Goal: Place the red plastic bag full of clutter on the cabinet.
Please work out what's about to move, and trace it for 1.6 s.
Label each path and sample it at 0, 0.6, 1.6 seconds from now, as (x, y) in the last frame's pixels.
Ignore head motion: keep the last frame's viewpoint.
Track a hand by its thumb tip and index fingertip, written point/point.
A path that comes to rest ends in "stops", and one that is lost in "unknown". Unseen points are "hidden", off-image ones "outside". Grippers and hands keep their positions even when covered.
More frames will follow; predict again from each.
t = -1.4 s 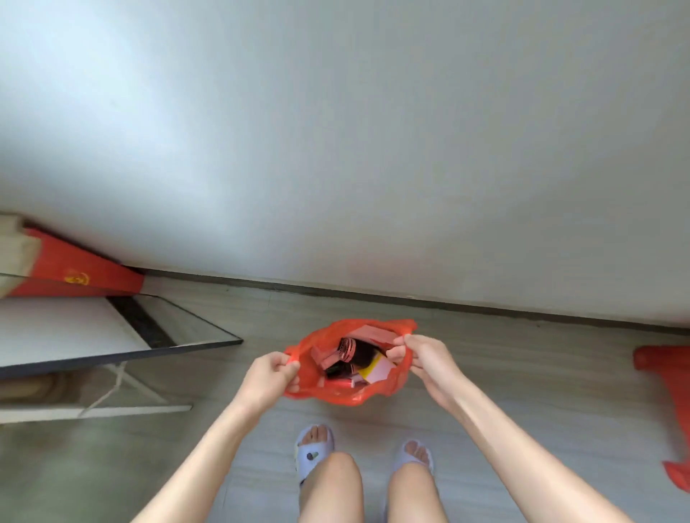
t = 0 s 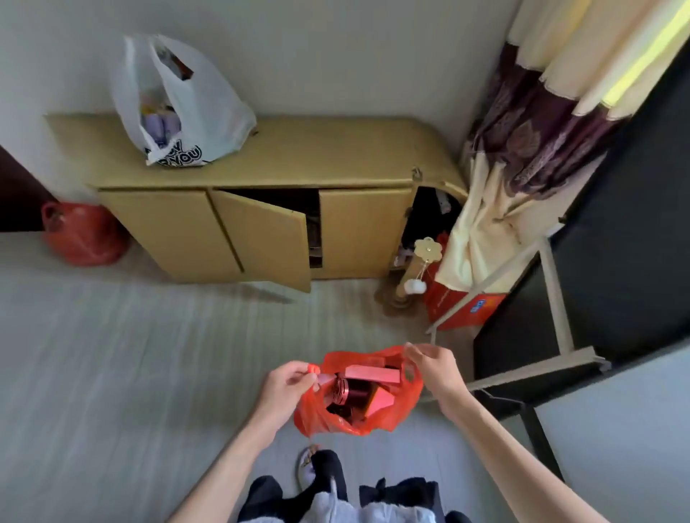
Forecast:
red plastic bag of clutter: (359, 393) (269, 163) (264, 28)
left hand: (313, 380)/(321, 376) (224, 79)/(228, 75) outside
right hand: (406, 347)/(403, 366) (307, 69)/(310, 96) outside

